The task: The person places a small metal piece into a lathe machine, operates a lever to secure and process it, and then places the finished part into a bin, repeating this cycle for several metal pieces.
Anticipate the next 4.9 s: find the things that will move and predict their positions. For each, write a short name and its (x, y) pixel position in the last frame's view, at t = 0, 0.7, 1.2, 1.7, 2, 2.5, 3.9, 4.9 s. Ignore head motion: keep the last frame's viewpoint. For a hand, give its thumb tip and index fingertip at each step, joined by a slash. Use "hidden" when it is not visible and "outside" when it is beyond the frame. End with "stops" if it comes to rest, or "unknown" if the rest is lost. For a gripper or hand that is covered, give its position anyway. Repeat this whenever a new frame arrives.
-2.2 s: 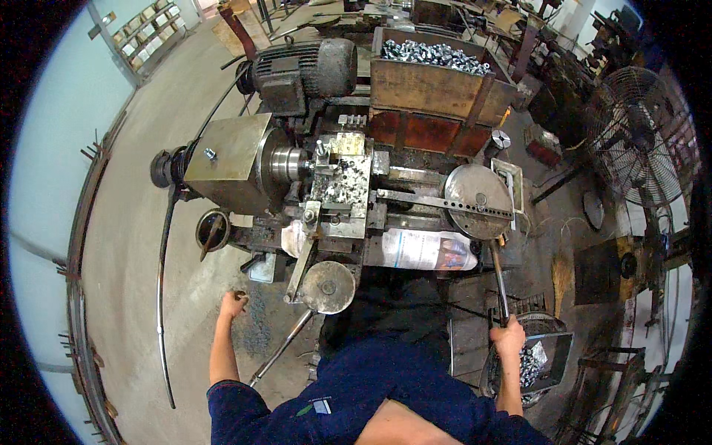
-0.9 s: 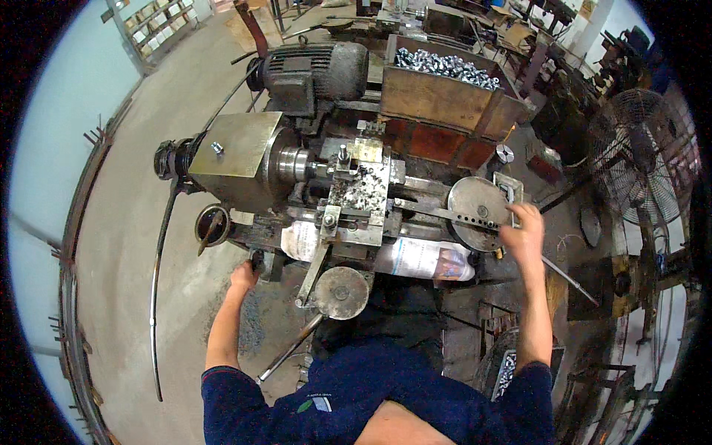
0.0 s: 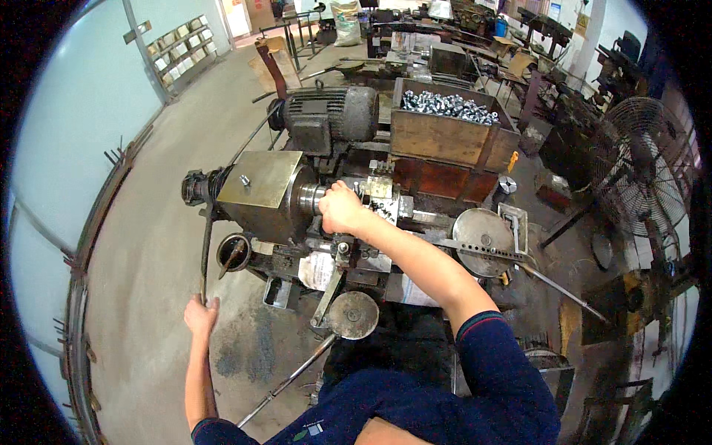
long curved chuck clamping lever: (204, 291) (201, 284) (206, 270) (195, 266) (195, 266) (202, 276) (202, 309) (182, 304)
small metal piece: hidden hidden hidden hidden (520, 386) (531, 389) (343, 195) (332, 203)
left hand: (209, 299)/(197, 303) (212, 295)/(212, 297) (203, 283)/(206, 283) (199, 272)/(203, 274) (194, 278)/(199, 279) (202, 286)/(206, 285) (207, 321)/(201, 320) (258, 294)/(260, 286)
right hand: (332, 221)/(332, 213) (413, 147)/(409, 118) (549, 307)/(552, 295) (528, 390)/(531, 392) (525, 385)/(528, 386) (532, 382)/(539, 381) (330, 207)/(334, 202) (538, 275)/(541, 257)

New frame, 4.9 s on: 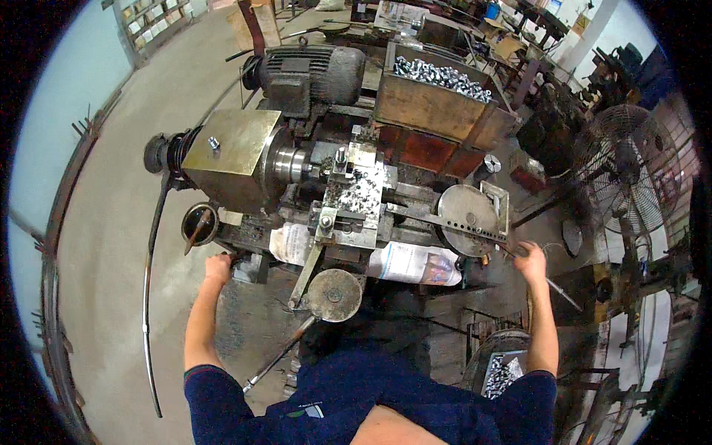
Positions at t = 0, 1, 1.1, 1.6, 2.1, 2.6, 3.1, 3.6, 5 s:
steel feed lever on round disc: (547, 280) (486, 307) (488, 306) (538, 269) (546, 278) stops
long curved chuck clamping lever: (147, 289) (147, 289) (147, 289) (147, 289) (147, 289) (150, 284) (166, 267) (163, 259) (157, 241)
short black switch handle: (230, 259) (238, 262) (238, 262) (239, 264) (228, 277) hidden hidden hidden hidden
small metal piece: (314, 169) (314, 169) (314, 169) (314, 169) (314, 169) (308, 164) (382, 118) hidden hidden
left hand: (227, 267)/(229, 259) (230, 290)/(228, 284) (230, 287)/(227, 281) (256, 263)/(247, 270) (236, 279)/(229, 272) (159, 282)/(152, 290) (181, 285)/(181, 283) (172, 273)/(172, 269) (166, 260)/(168, 258)
right hand: (520, 259)/(524, 241) (488, 342)/(494, 343) (490, 342)/(496, 343) (541, 275)/(546, 274) (505, 254)/(511, 234) (319, 192)/(317, 179) (383, 143)/(388, 128) (476, 217)/(479, 195) (503, 362)/(506, 364)

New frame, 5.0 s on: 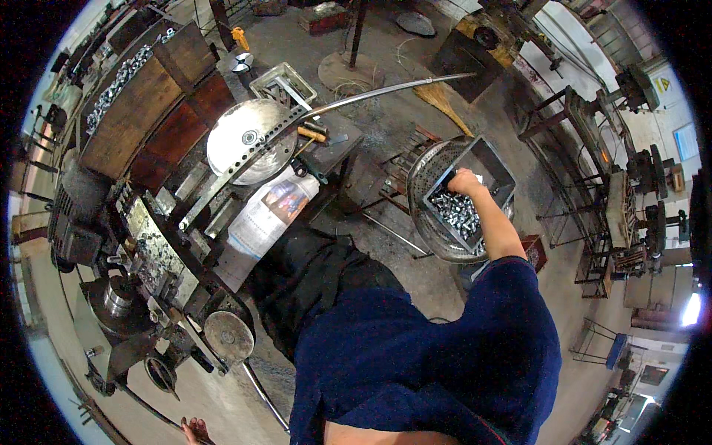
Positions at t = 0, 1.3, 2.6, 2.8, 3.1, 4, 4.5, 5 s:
steel feed lever on round disc: (389, 89) (389, 89) hidden hidden hidden (403, 97) (401, 105) (370, 171)
long curved chuck clamping lever: (165, 417) (165, 417) (206, 436) (210, 435) outside outside stops
small metal piece: (452, 189) (191, 276) (130, 268) (129, 276) (124, 269) (131, 273) stops
left hand: (180, 419)/(181, 414) (170, 294)/(183, 281) (219, 433)/(215, 435) (219, 425)/(218, 430) outside (209, 360)/(205, 358) (224, 380)/(219, 379) (231, 377)/(228, 374)
right hand: (452, 185)/(457, 182) (234, 289)/(200, 280) (140, 273)/(134, 266) (134, 280)/(132, 269) (129, 279)/(125, 268) (306, 128)/(289, 110) (406, 115)/(409, 108) (403, 202)/(406, 187)

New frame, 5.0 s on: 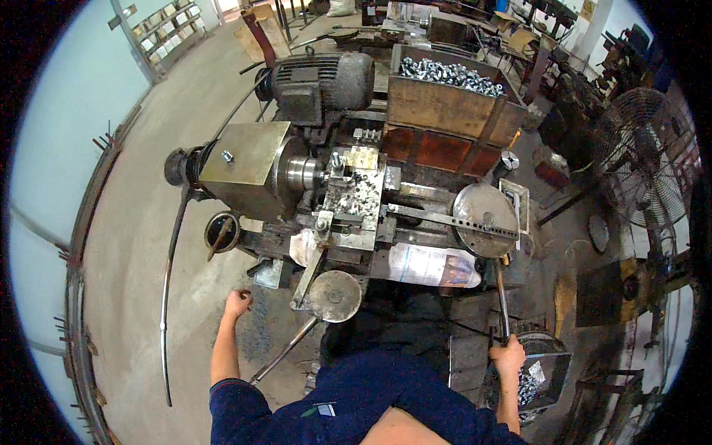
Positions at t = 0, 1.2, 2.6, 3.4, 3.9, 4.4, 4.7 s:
steel feed lever on round disc: (504, 311) (562, 284) stops
long curved chuck clamping lever: (166, 291) (166, 291) (191, 258) (198, 246) (198, 246) (187, 259) (192, 271)
small metal piece: hidden hidden hidden hidden (511, 373) (542, 374) (513, 270)
left hand: (252, 298)/(251, 293) (268, 282)/(260, 274) (198, 275)/(198, 275) (205, 278)/(214, 268) (196, 271)/(199, 263) stops
right hand: (499, 349)/(509, 343) (531, 285)/(552, 264) (436, 165)/(433, 130) (517, 371)/(519, 373) (514, 372)/(515, 371) (543, 372)/(544, 371) (514, 302)/(509, 278)

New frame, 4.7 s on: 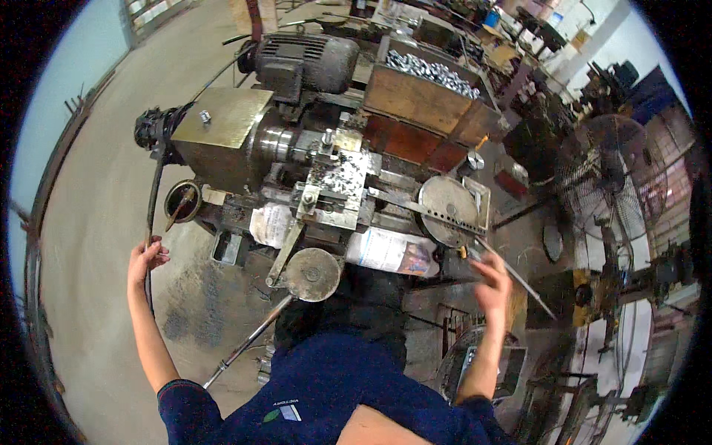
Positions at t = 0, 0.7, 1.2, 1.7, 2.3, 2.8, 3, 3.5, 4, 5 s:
steel feed lever on round disc: (518, 278) (518, 278) (518, 278) (518, 278) (515, 278) (464, 300) (462, 297) (506, 281) (518, 269) (523, 271)
long curved chuck clamping lever: (149, 247) (146, 271) (113, 263) (122, 262) (122, 262) (122, 262) (122, 262) (122, 262) (122, 262) (145, 251)
small metal piece: (476, 258) (298, 148) (300, 148) (297, 151) stops
left hand: (155, 243)/(158, 241) (159, 284)/(149, 284) (113, 275)/(114, 272) (183, 255)/(173, 243) (205, 259)/(203, 248) (203, 294)/(201, 287) (206, 272)/(204, 265) (220, 250)/(210, 244) (223, 257)/(213, 252) (157, 274)/(145, 276)
right hand: (478, 287)/(473, 265) (301, 173)/(303, 161) (298, 167)/(301, 159) (390, 177)/(384, 156) (509, 288)/(519, 281) (459, 340)/(468, 337) (458, 340)/(466, 337) (511, 292)/(517, 293) (506, 274)/(520, 261) (296, 174)/(297, 164)

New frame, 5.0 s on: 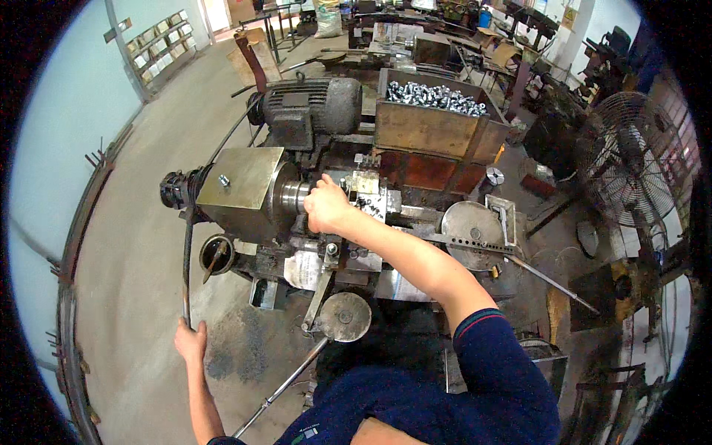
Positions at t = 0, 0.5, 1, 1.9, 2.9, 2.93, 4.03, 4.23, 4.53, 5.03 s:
steel feed lever on round disc: (553, 283) (553, 283) (553, 283) (553, 283) (553, 283) (553, 283) (553, 283) (553, 283) (553, 283) (539, 296)
long curved chuck clamping lever: (186, 303) (186, 294) (198, 286) (198, 286) (188, 307) (187, 311) (155, 299) (160, 317) stops
small metal piece: hidden hidden hidden (517, 369) (389, 212) (366, 203) (319, 196) (313, 200) stops
left hand: (200, 322)/(188, 324) (199, 307)/(199, 304) (197, 303)/(203, 297) (184, 296)/(186, 296) (202, 323)/(185, 307) (202, 326)/(185, 310) (153, 314)/(148, 308) (204, 299)/(197, 294) (251, 301)/(247, 292) (232, 330)/(229, 326)
right hand: (321, 222)/(321, 213) (436, 143)/(432, 110) (558, 299)/(564, 287) (516, 365)/(522, 365) (411, 248)/(393, 226) (387, 241)/(370, 220) (320, 214)/(315, 203) (381, 218)/(374, 200) (493, 260)/(493, 244) (542, 314)/(549, 308)

